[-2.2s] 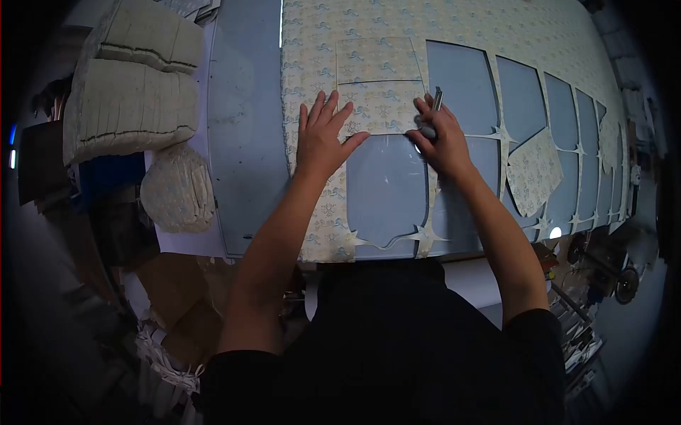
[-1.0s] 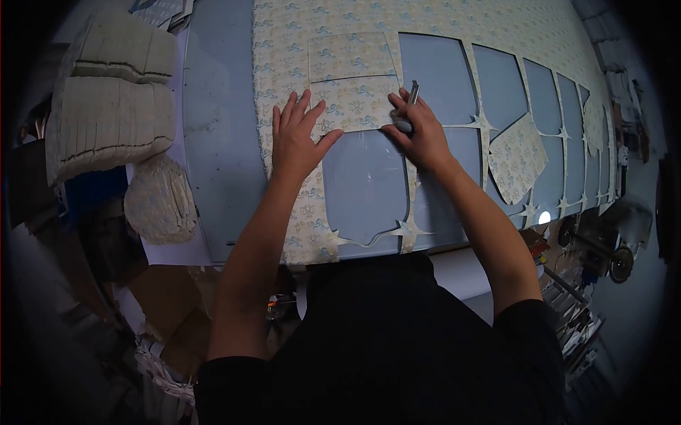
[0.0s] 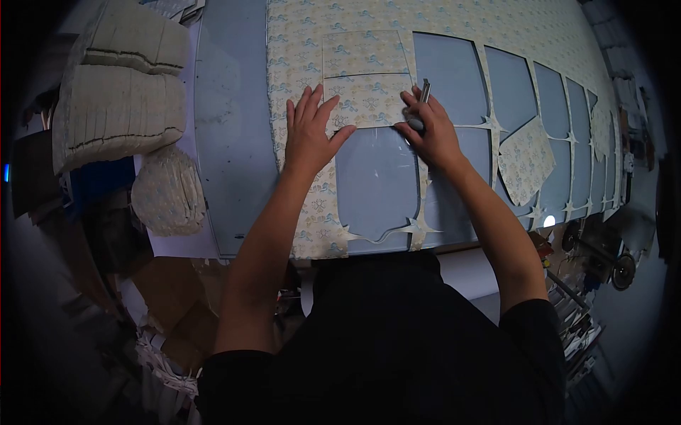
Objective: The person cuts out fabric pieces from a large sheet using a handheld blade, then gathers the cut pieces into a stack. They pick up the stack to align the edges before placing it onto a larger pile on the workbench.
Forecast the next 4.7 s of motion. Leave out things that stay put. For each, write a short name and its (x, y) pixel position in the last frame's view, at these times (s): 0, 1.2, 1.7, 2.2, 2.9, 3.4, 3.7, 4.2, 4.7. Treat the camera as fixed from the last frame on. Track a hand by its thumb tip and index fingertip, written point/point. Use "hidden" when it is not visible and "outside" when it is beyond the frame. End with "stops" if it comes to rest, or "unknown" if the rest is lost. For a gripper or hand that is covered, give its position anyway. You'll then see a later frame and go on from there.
metal craft knife with a rounded grey handle: (420, 104) (421, 105) (421, 106) (454, 129) (424, 125) (422, 123) (420, 124) (430, 113) (428, 113)
right hand: (400, 127)/(405, 98) (399, 127)/(406, 96) (400, 127)/(407, 99) (436, 123)/(446, 116) (422, 132)/(428, 124) (421, 127)/(427, 121) (417, 128)/(425, 124) (432, 118)/(432, 110) (431, 116)/(433, 108)

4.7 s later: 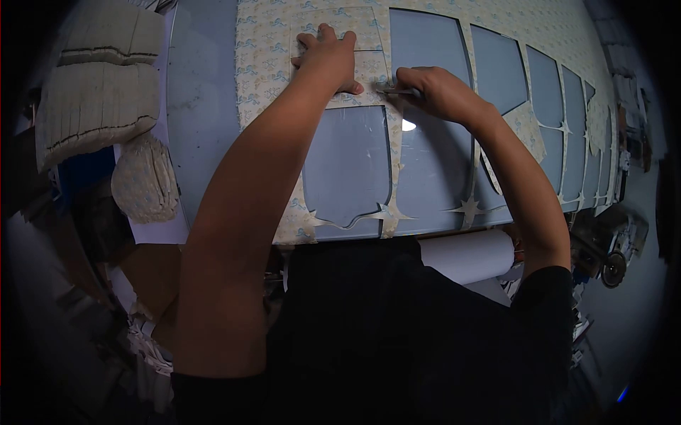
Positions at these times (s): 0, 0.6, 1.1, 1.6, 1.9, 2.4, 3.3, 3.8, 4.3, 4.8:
metal craft knife with a rounded grey handle: (400, 91) (409, 95) (407, 103) (396, 102) (396, 100) (401, 90) (385, 11) outside outside outside
left hand: (358, 87)/(349, 39) (356, 88)/(356, 33) (364, 78)/(354, 30) (367, 76)/(353, 18) (368, 75)/(356, 18) (363, 78)/(356, 19) (365, 76)/(354, 18) (362, 78)/(357, 20) (360, 74)/(356, 19) (360, 78)/(333, 39)
right hand: (403, 95)/(405, 86) (401, 100)/(404, 92) (400, 103)/(409, 101) (390, 99)/(403, 102) (389, 97)/(404, 100) (395, 89)/(408, 89) (378, 15)/(389, 10) (387, 1)/outside (303, 6)/outside (348, 1)/outside

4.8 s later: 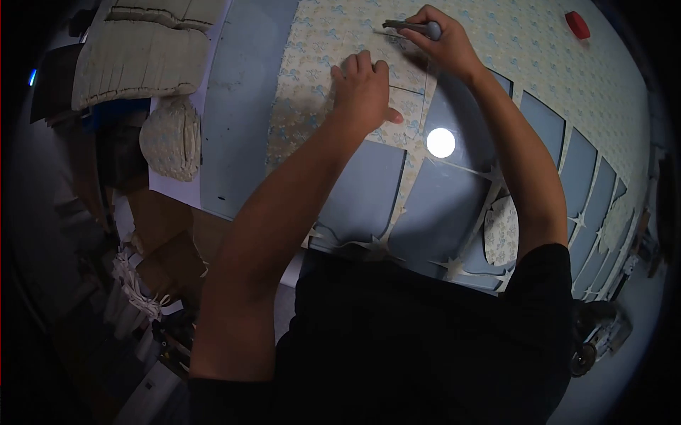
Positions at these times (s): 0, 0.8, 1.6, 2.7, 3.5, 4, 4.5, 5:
metal craft knife with a rounded grey handle: (413, 27) (423, 146) (412, 148) (357, 145) (330, 131) (329, 129) (334, 123) (340, 117)
left hand: (394, 115)/(380, 68) (381, 125)/(378, 72) (381, 128)/(381, 76) (336, 110)/(373, 73) (344, 101)/(374, 76) (354, 100)/(384, 75) (353, 91)/(376, 70) unknown
right hand: (406, 36)/(409, 28) (422, 150)/(421, 143) (418, 150)/(417, 144) (365, 148)/(360, 141) (328, 137)/(331, 126) (320, 130)/(329, 118) (325, 124)/(335, 115) (342, 126)/(336, 112)

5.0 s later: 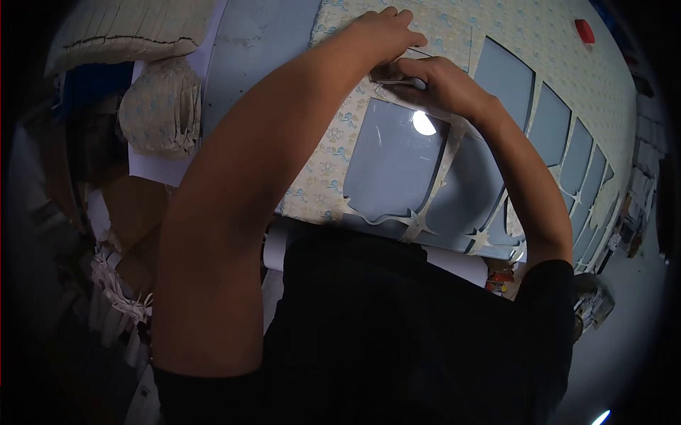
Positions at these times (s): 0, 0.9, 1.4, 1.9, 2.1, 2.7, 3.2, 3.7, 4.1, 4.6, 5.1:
metal craft knife with a rounded grey handle: (400, 82) (394, 77) (393, 73) (388, 76) (391, 80) (395, 103) (389, 102) (377, 96) (374, 85) (375, 67) (384, 38)
right hand: (401, 92)/(397, 76) (395, 86)/(394, 77) (397, 75)/(395, 73) (390, 85)/(386, 81) (393, 90)/(388, 83) (392, 108)/(396, 100) (380, 105)/(389, 98) (371, 96)/(381, 94) (367, 83)/(379, 84) (368, 66)/(382, 68) (377, 38)/(394, 34)

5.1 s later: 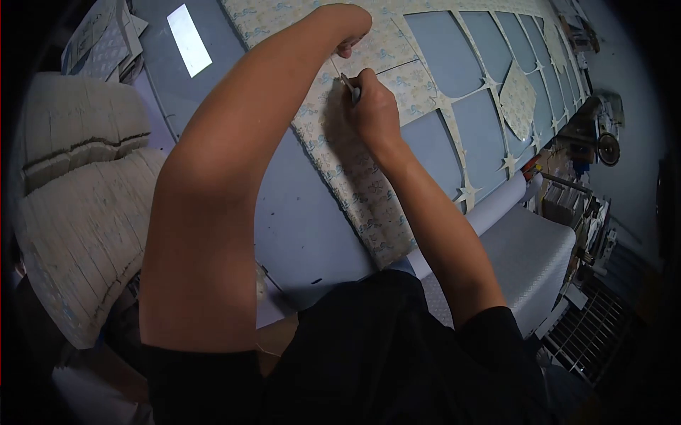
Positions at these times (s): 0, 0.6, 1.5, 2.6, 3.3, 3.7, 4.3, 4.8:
metal craft knife with a rounded grey handle: (350, 86) (337, 55) (477, 155) (466, 155) (465, 152) (462, 157) stops
clear plastic cutting template: (380, 72) (380, 72) (297, 38) (277, 2) stops
single cut piece of patterned fabric: hidden hidden (383, 84) (389, 61) (407, 204) (399, 197) (406, 207) (401, 204)
left hand: (343, 56)/(349, 41) (334, 48)/(331, 32) (355, 75)/(323, 43) (390, 105)/(387, 91) (383, 243)/(385, 233) (373, 246)/(376, 236) (370, 254)/(376, 246) (373, 254)/(378, 251)
right hand: (345, 90)/(355, 77) (332, 58)/(342, 51) (473, 161)/(482, 147) (462, 168)/(472, 149) (460, 168)/(470, 149) (438, 200)/(433, 187) (438, 235)/(434, 229) (434, 220)/(428, 220)

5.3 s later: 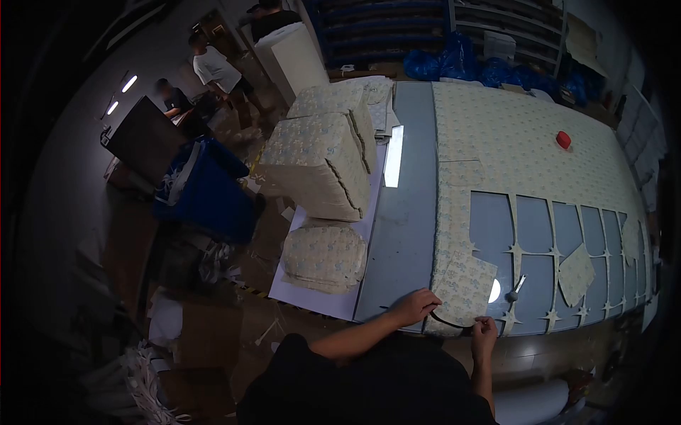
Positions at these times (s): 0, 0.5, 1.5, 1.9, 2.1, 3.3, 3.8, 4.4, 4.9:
single cut piece of patterned fabric: (465, 292) (465, 290) (509, 251) (585, 272) (582, 275) (582, 275) (579, 272) (577, 286) hidden
small stack of patterned fabric pieces: (576, 275) (576, 275) (576, 275) (576, 275) (576, 275) (576, 275) (576, 275) (576, 290) (574, 297)
bunch of scalloped patterned fabric pieces: (631, 239) (631, 239) (631, 239) (631, 239) (631, 239) (631, 239) (632, 236) (631, 239) (583, 290)
left hand: (436, 307)/(438, 304) (435, 306)/(435, 303) (432, 300)/(434, 294) (427, 292)/(426, 285) (427, 290)/(424, 284) (562, 288)/(562, 274) (573, 273)/(566, 255) (576, 289)/(565, 281) (562, 286)/(563, 286)
right hand: (478, 322)/(476, 321) (480, 322)/(478, 320) (529, 286)/(532, 279) (571, 304)/(574, 299) (573, 309)/(577, 305) (622, 268)/(628, 256) (626, 251)/(625, 243) (630, 256)/(630, 251) (608, 311)/(609, 302)

